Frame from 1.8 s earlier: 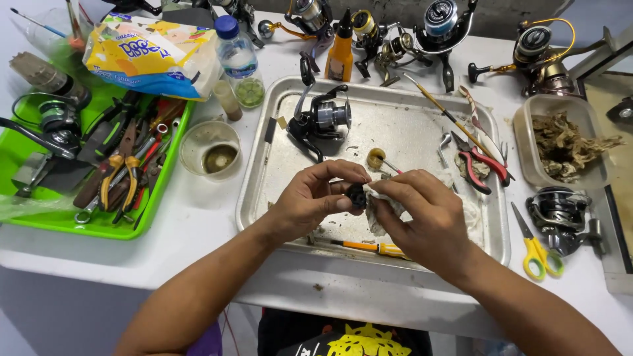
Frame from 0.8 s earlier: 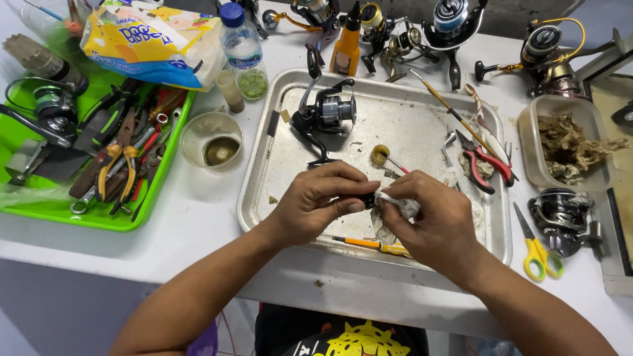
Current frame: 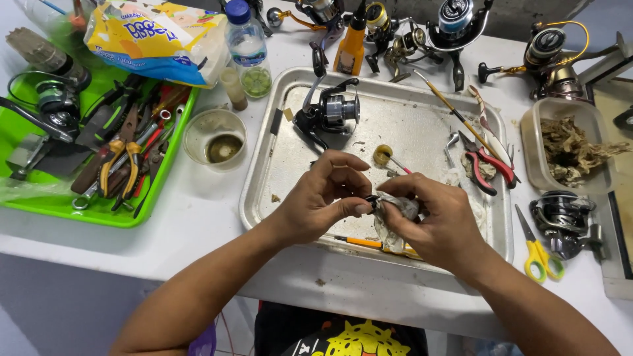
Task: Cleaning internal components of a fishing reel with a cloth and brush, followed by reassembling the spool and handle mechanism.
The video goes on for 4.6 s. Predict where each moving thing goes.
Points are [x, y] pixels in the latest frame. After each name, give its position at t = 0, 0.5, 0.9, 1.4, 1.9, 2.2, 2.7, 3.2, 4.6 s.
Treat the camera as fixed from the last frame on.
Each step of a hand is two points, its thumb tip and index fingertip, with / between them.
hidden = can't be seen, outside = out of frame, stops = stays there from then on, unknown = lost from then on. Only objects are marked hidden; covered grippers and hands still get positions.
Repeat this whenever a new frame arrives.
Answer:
small round black drag knob: [373, 203] [370, 197] [373, 205] [378, 198] [376, 209] [376, 215] [372, 207] [368, 199] hidden
crumpled stained white cloth: [395, 218] [390, 217] [392, 222] [399, 216] [399, 225] [403, 226] [376, 198] [380, 207] [374, 189]
left hand: [367, 206]/[370, 165] [363, 190]/[371, 185] [370, 200]/[374, 201] [376, 210]/[382, 187] [370, 211]/[380, 199] [371, 216]/[381, 207] [366, 194]/[369, 187] [365, 207]/[367, 196] [362, 190]/[365, 184]
right hand: [378, 207]/[381, 192] [380, 203]/[385, 197] [378, 208]/[381, 200] [386, 201]/[393, 195] [389, 208]/[391, 201] [389, 216]/[389, 210] [378, 197]/[374, 186] [381, 204]/[391, 201] [378, 196]/[378, 178]

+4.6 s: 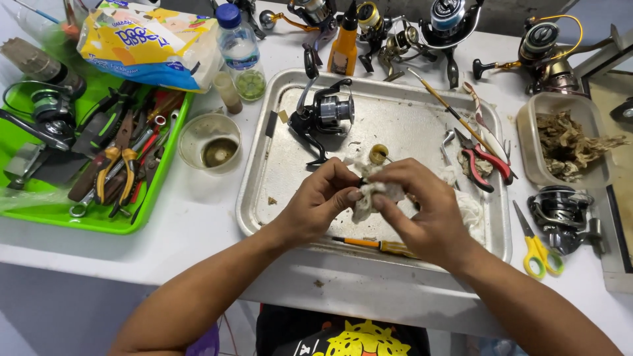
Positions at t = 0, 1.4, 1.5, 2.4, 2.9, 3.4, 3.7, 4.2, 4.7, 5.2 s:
small round black drag knob: hidden [363, 187] [361, 188] [366, 200] [362, 191] [362, 193] [365, 197] [371, 205] [371, 208] [372, 211]
crumpled stained white cloth: [369, 190] [372, 182] [369, 182] [374, 191] [376, 188] [372, 184] [369, 194] [380, 203] [374, 200] [382, 200]
left hand: [357, 191]/[361, 184] [357, 192]/[361, 187] [356, 191]/[357, 184] [366, 207]/[365, 201] [348, 191]/[359, 188] [355, 195]/[365, 188] [367, 211]/[371, 199] [370, 221]/[366, 203] [364, 224]/[366, 206] [371, 224]/[369, 207]
right hand: [373, 196]/[373, 179] [382, 191]/[376, 174] [371, 203]/[373, 175] [380, 211]/[386, 197] [382, 210]/[385, 189] [381, 202]/[374, 185] [382, 203]/[373, 204] [385, 219]/[378, 199] [382, 211]/[378, 203] [396, 206]/[385, 196]

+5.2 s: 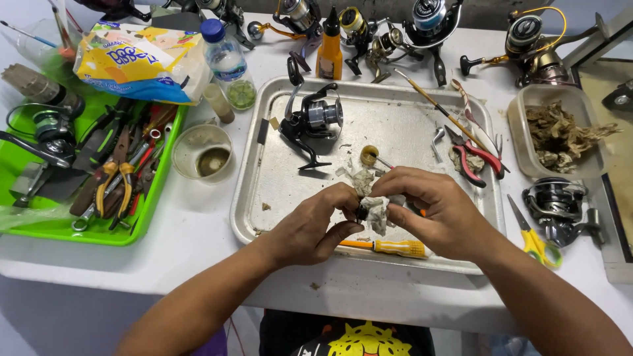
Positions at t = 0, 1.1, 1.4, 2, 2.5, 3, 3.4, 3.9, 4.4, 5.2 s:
small round black drag knob: [361, 212] [355, 209] [355, 210] [352, 207] [354, 211] [356, 215] [358, 218] [358, 212] [358, 207] [355, 198]
crumpled stained white cloth: [370, 201] [356, 199] [358, 199] [361, 195] [362, 200] [368, 206] [374, 210] [369, 200] [370, 195] [374, 192]
left hand: [361, 225]/[358, 208] [356, 224]/[356, 209] [357, 223]/[354, 212] [351, 216]/[346, 202] [358, 223]/[358, 203] [362, 233]/[364, 213] [362, 230]/[363, 205] [354, 218]/[359, 202] [354, 216]/[358, 197] [353, 214]/[355, 196]
right hand: [384, 206]/[373, 197] [370, 214]/[365, 207] [371, 216]/[363, 202] [368, 208]/[361, 192] [370, 211]/[363, 209] [373, 232]/[368, 225] [370, 225]/[371, 211] [370, 210]/[366, 204] [374, 207]/[368, 199] [375, 199]/[371, 191]

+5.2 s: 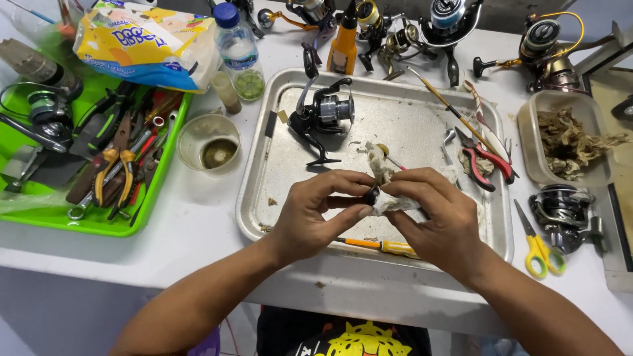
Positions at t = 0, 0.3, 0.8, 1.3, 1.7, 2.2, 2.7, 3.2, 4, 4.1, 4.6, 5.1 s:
crumpled stained white cloth: [388, 190] [390, 192] [404, 191] [388, 210] [385, 208] [380, 206] [396, 197] [384, 176] [383, 181] [387, 190] [383, 198] [379, 195]
left hand: [367, 212]/[369, 193] [360, 198]/[357, 184] [352, 189]/[363, 168] [360, 203]/[366, 190] [358, 193]/[363, 181] [361, 197]/[364, 178] [362, 193]/[368, 168] [360, 192]/[363, 166] [364, 202]/[367, 181] [369, 208]/[371, 185] [376, 215]/[386, 212] [367, 207]/[367, 187]
right hand: [388, 197]/[386, 189] [389, 200]/[391, 187] [403, 189]/[406, 176] [392, 202]/[390, 194] [387, 204]/[386, 194] [382, 197]/[385, 187] [398, 187]/[394, 176] [376, 195]/[374, 169] [376, 201]/[381, 194] [375, 203]/[382, 197] [381, 208]/[380, 200] [374, 199]/[375, 200]

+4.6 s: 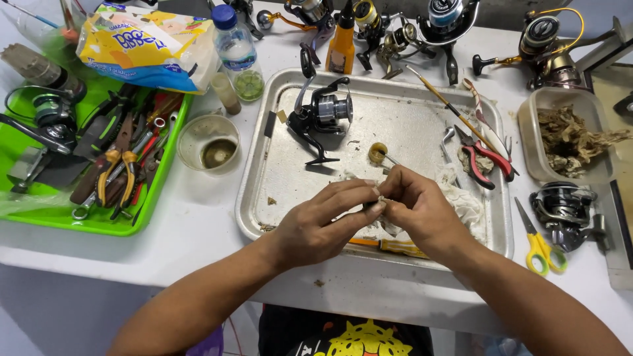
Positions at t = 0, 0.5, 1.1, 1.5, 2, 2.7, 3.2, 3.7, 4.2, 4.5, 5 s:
small round black drag knob: [367, 196] [366, 197] [369, 200] [371, 203] [369, 201] [372, 202] [369, 202] [368, 190] [367, 195] [372, 206] [376, 214]
crumpled stained white cloth: [381, 198] [375, 194] [387, 201] [391, 198] [378, 183] [376, 181] [379, 179] [386, 165] [394, 171] [388, 176] [381, 188]
left hand: [373, 214]/[382, 212] [364, 206]/[364, 186] [376, 220]/[383, 199] [373, 215]/[377, 190] [368, 210]/[367, 191] [363, 207]/[356, 170] [367, 216]/[368, 176] [361, 203]/[356, 152] [364, 212]/[361, 186] [364, 216]/[372, 196] [366, 219]/[373, 208]
right hand: [379, 207]/[378, 200] [371, 199]/[371, 199] [380, 212]/[384, 200] [378, 208]/[384, 201] [382, 203]/[380, 212] [385, 203]/[385, 202] [378, 210]/[382, 199] [406, 181]/[400, 155] [402, 186]/[403, 168] [385, 198]/[377, 190] [383, 207]/[384, 208]

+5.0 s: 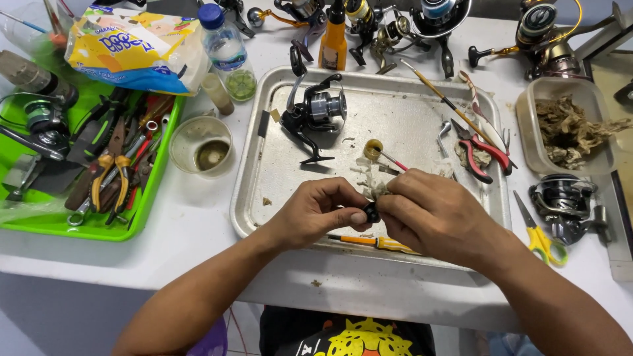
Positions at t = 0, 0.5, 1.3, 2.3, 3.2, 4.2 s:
small round black drag knob: [371, 212] [360, 201] [344, 173] [338, 174] [337, 174] [347, 184]
crumpled stained white cloth: [375, 186] [400, 203] stops
thin pink-handled brush: [397, 163] [397, 163] [397, 163] [430, 133] [404, 148] [417, 167]
left hand: [361, 218]/[368, 206] [348, 202]/[345, 198] [335, 180]/[339, 166] [334, 183]/[343, 156] [335, 183]/[343, 158] [338, 188]/[354, 171]
right hand: [377, 205]/[378, 206] [404, 224]/[403, 217] [413, 167]/[416, 159] [415, 142]/[409, 128] [388, 147]/[384, 143] [411, 173]/[399, 166]

